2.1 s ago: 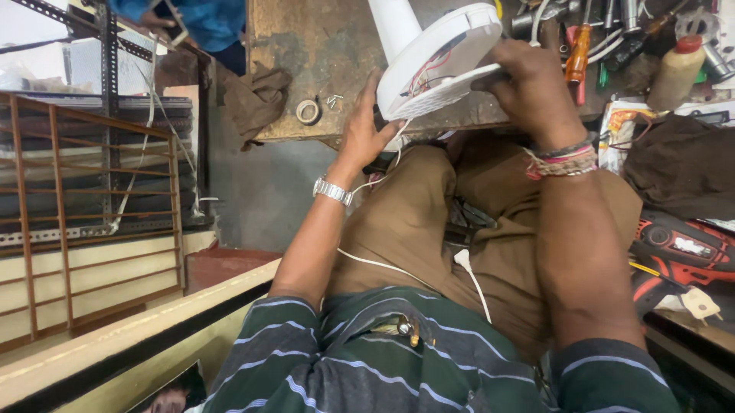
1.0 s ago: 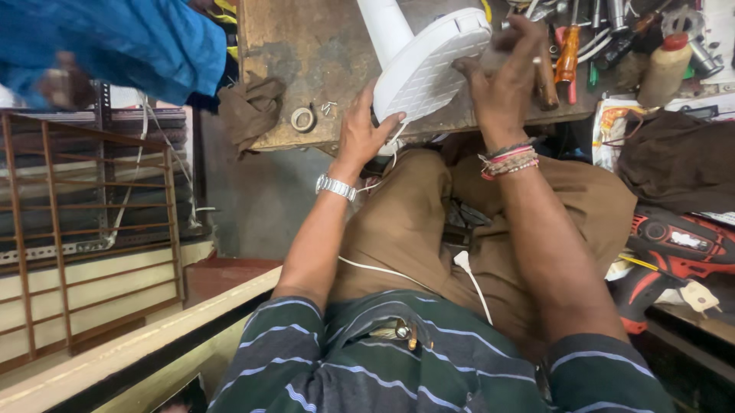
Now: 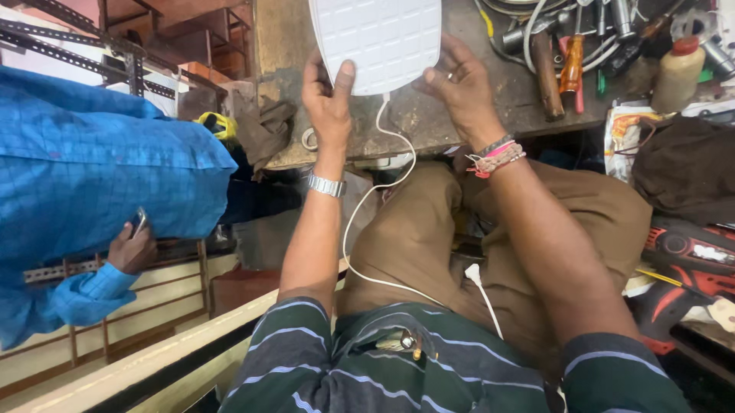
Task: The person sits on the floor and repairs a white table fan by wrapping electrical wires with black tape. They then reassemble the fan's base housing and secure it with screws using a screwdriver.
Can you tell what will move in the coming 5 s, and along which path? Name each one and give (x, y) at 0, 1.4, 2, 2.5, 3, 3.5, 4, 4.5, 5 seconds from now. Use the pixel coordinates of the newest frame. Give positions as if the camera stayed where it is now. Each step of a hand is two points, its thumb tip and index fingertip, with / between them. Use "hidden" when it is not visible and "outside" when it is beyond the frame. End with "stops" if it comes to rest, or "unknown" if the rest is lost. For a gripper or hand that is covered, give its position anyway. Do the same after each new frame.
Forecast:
white table fan: (373, 23) (368, 26) (381, 48) (368, 49) (371, 50) stops
white fan base cover plate: (377, 40) (408, 58) (413, 71) (409, 79) stops
left hand: (347, 68)/(330, 45) (393, 117)/(366, 94) (397, 112)/(367, 85) (401, 85)/(373, 43) (399, 85)/(377, 45) (309, 114)/(302, 109) (314, 123)/(318, 116) (322, 117)/(322, 108) (321, 118)/(321, 109)
right hand: (425, 72)/(433, 32) (424, 84)/(436, 35) (431, 88)/(451, 25) (442, 111)/(450, 79) (424, 140)/(411, 112) (451, 138)/(442, 113) (452, 139)/(442, 113) (476, 132)/(467, 105) (584, 76)/(600, 57)

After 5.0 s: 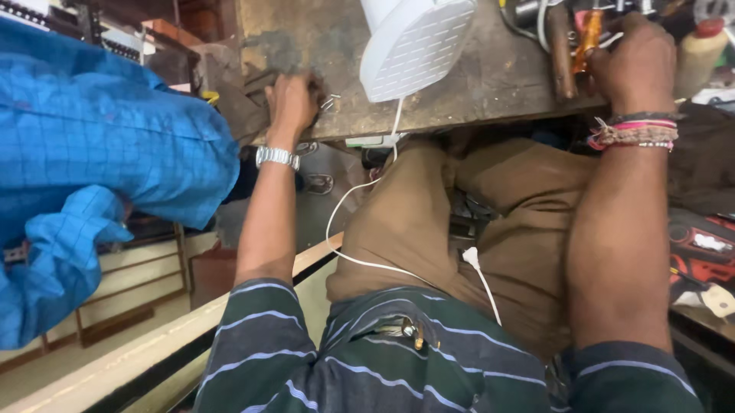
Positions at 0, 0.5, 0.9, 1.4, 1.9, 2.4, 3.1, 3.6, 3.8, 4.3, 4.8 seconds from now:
white table fan: (388, 23) (388, 23) (388, 23) (388, 23) (388, 23) (388, 23) (388, 23) (388, 23) (388, 23) (380, 6) (380, 7)
orange-handled screwdriver: (589, 37) (601, 26) (614, 50) (591, 125) (513, 188) (471, 189) (463, 184) (449, 163) (445, 164) (443, 165) (449, 166)
small silver screw: hidden hidden hidden hidden (322, 98) (394, 92) (410, 79) (398, 48) (397, 46) (405, 48) (410, 50)
left hand: (314, 96)/(314, 86) (308, 108)/(311, 94) (309, 103)/(307, 80) (312, 89)/(312, 85) (323, 100)/(325, 85) (385, 93)/(399, 84) (399, 79)/(417, 70) (390, 58)/(408, 50) (388, 55)/(409, 45) (402, 49)/outside (404, 51)/(401, 1)
right hand: (594, 54)/(611, 34) (602, 32)/(648, 1) (649, 73)/(668, 34) (600, 145)/(611, 128) (504, 206)/(532, 181) (473, 211)/(487, 182) (464, 212)/(468, 183) (448, 191)/(455, 166) (447, 192)/(455, 165) (465, 186)/(455, 181) (491, 170)/(455, 179)

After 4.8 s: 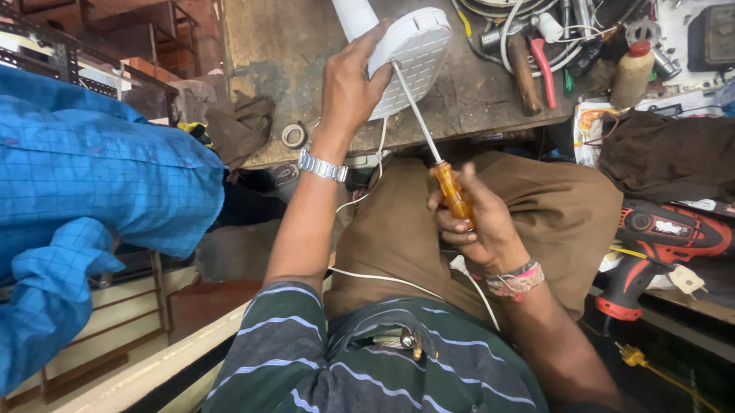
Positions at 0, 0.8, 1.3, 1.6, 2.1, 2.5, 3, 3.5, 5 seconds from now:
white table fan: (365, 28) (357, 13) (364, 28) (365, 20) (366, 14) (366, 12) (364, 15) stops
white fan base cover plate: (413, 67) (415, 82) (415, 72) (414, 65) stops
orange-handled screwdriver: (436, 157) (441, 159) (437, 160) (441, 147) (444, 143) (440, 144) stops
left hand: (388, 66)/(384, 21) (397, 77)/(391, 36) (391, 67)/(388, 20) (391, 65)/(391, 14) (391, 61)/(394, 7) (388, 65)/(391, 11) stops
right hand: (473, 168)/(441, 179) (462, 177)/(457, 163) (446, 183)/(445, 167) (448, 184)/(462, 157) (452, 175)/(465, 149) (451, 173)/(464, 154) (447, 176)/(460, 159) (442, 174)/(451, 158) (439, 179)/(456, 153)

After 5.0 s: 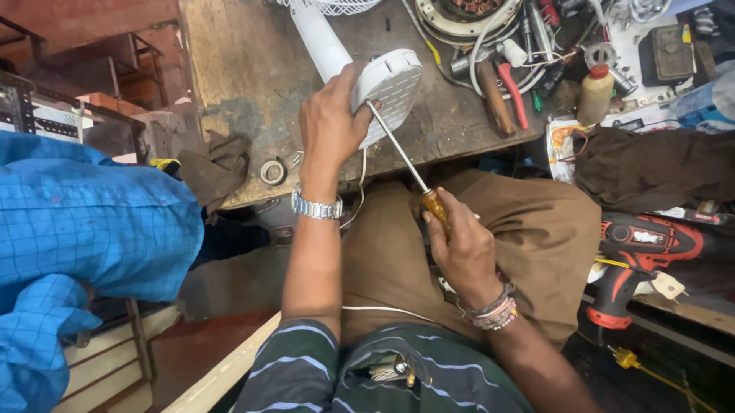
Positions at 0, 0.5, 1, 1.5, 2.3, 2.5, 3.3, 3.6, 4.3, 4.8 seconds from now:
white table fan: (334, 60) (335, 60) (336, 59) (336, 58) (331, 64) (341, 64) (341, 75) stops
orange-handled screwdriver: (421, 185) (423, 183) (430, 178) (430, 179) (422, 186) (438, 192) (495, 179) (491, 182) (485, 183) (482, 181)
left hand: (371, 102)/(363, 59) (371, 102)/(364, 57) (373, 101)/(369, 50) (379, 105)/(365, 60) (375, 107)/(362, 64) (354, 125)/(339, 68) (276, 148)/(278, 147) (283, 149)/(284, 149) (294, 151)/(292, 144) (285, 135)/(280, 129)
right hand: (425, 215)/(440, 190) (433, 217)/(444, 188) (440, 213)/(450, 183) (438, 204)/(449, 187) (453, 200)/(425, 198) (452, 222)/(451, 194) (478, 212)/(482, 195) (473, 213)/(478, 196) stops

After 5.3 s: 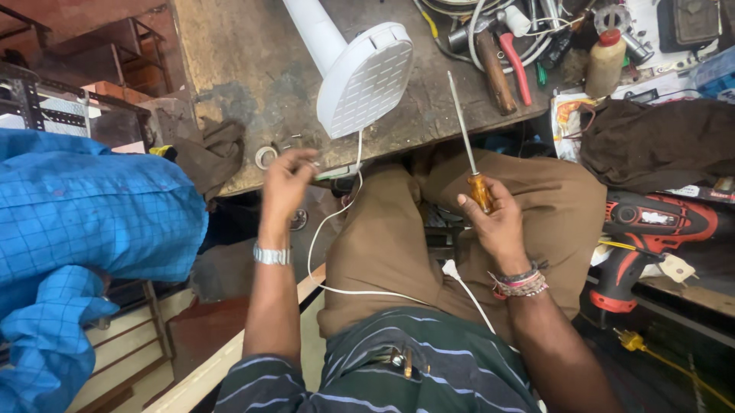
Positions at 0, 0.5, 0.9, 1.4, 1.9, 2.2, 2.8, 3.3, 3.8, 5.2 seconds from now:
orange-handled screwdriver: (473, 168) (464, 190) (449, 195) (448, 193) (433, 178) (430, 173) (429, 172) (436, 170) stops
small silver screw: (314, 164) (395, 114) (404, 115) (406, 115) (395, 110) (393, 109) (391, 110) (396, 107) (396, 107) hidden
left hand: (312, 166)/(317, 153) (392, 115)/(399, 113) (398, 112)/(405, 109) (400, 116)/(409, 113) (395, 116)/(405, 112) (392, 111)/(401, 108) (403, 118)/(404, 118) (411, 117)/(410, 121) (412, 119)/(414, 126) (422, 127)/(419, 134)
right hand: (462, 198)/(473, 179) (461, 218)/(467, 199) (453, 219)/(461, 197) (453, 213)/(451, 198) (442, 196)/(446, 196) (439, 188)/(442, 190) (440, 188)/(442, 189) (442, 188)/(449, 187) (450, 183)/(452, 191) (451, 187)/(459, 184)

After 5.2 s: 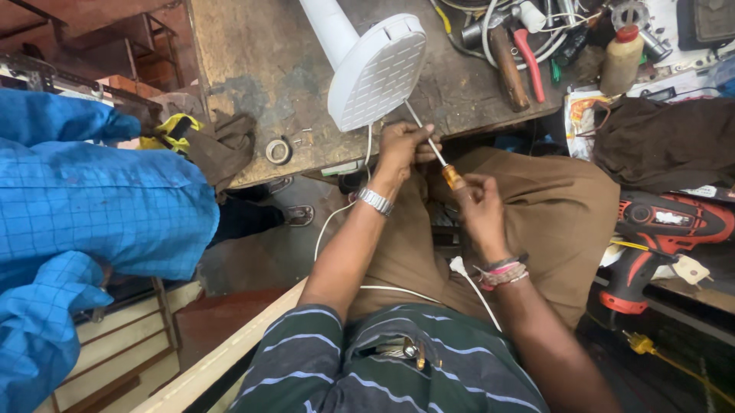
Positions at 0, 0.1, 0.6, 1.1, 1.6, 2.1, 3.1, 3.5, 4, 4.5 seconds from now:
white table fan: (347, 50) (347, 50) (339, 34) (336, 38) (335, 33) (343, 46) (347, 48) (345, 47) (339, 36) (337, 34)
orange-handled screwdriver: (444, 164) (446, 163) (446, 161) (442, 164) (438, 164) (439, 163) (442, 162) (451, 178) (439, 162) (433, 161)
left hand: (431, 123)/(428, 130) (435, 123)/(427, 132) (380, 78)/(342, 21) (399, 58)/(380, 20) (395, 55)/(368, 44) (363, 121)/(333, 80) (361, 128)/(337, 82) (367, 109)/(328, 52) (371, 77)/(363, 27) (376, 73)/(367, 21)
right hand: (459, 184)/(468, 181) (454, 187)/(470, 181) (449, 178)/(462, 180) (444, 180)/(456, 179) (455, 169)/(445, 176) (448, 171)/(443, 177) (453, 172)/(450, 176) (460, 200)/(468, 180) (445, 190)/(456, 162) (442, 191)/(449, 160)

